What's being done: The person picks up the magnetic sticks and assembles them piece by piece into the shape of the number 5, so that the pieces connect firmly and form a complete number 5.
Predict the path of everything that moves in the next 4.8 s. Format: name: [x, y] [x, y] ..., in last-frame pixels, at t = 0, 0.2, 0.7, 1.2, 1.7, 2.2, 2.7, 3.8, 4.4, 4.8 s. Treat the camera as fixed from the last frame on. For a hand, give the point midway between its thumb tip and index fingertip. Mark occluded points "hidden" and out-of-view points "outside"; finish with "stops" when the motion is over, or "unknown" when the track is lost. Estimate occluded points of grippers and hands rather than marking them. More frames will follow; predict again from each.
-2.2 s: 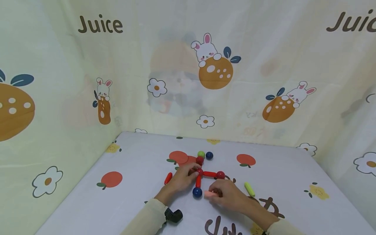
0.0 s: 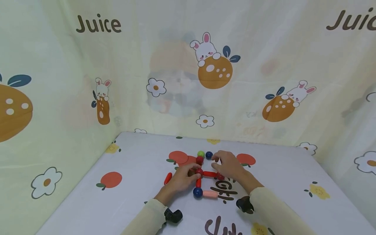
blue magnetic ball: [209, 155] [209, 155] [209, 155] [215, 159] [221, 160] [224, 158] [228, 162] [226, 182] [223, 193] [222, 194]
right hand: [217, 161] [219, 157] [215, 156] [218, 160] [223, 162] [227, 159] [229, 162] [226, 182] [225, 193] [224, 193]

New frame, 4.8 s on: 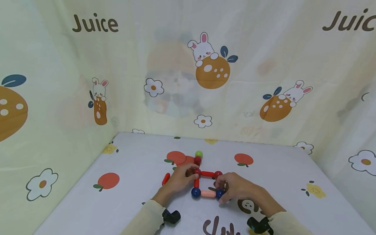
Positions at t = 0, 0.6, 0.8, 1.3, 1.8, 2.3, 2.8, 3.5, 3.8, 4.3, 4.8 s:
lime green magnetic stick: [249, 191] [249, 191] [249, 191] [249, 191] [246, 186] [240, 195] [227, 201] [222, 202] stops
left hand: [205, 170] [204, 169] [205, 170] [206, 181] [206, 181] [206, 179] [205, 177] [205, 177] [200, 172] [188, 164] [199, 158]
right hand: [222, 193] [223, 193] [226, 191] [244, 180] [250, 186] [243, 191] [229, 195] [226, 188] [226, 186] [222, 186] [222, 187]

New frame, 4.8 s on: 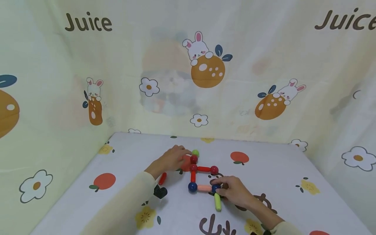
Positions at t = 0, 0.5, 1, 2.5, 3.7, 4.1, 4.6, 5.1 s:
red magnetic ball: [194, 159] [194, 159] [191, 159] [188, 178] [215, 214] [218, 212] stops
left hand: [195, 157] [200, 159] [198, 159] [198, 179] [222, 213] [225, 211] [213, 191] [186, 168]

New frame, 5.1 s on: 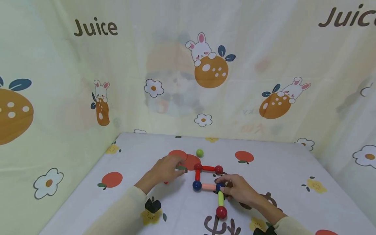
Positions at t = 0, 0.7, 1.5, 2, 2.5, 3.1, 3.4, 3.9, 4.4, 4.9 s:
red magnetic stick: [168, 176] [168, 175] [177, 180] [187, 188] [199, 198] [209, 208] stops
left hand: [190, 167] [176, 175] [182, 180] [193, 188] [206, 199] [215, 208] [218, 209] [214, 197] [211, 178] [211, 163]

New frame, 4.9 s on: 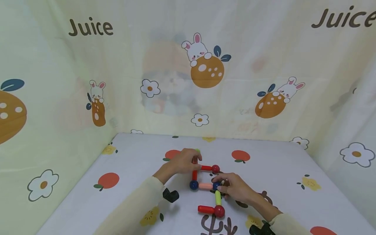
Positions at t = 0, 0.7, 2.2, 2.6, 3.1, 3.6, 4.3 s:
lime green magnetic ball: [197, 152] [196, 152] [189, 155] [187, 163] [189, 177] [189, 188] [192, 206]
left hand: [208, 163] [205, 151] [198, 156] [196, 164] [197, 176] [197, 188] [200, 204]

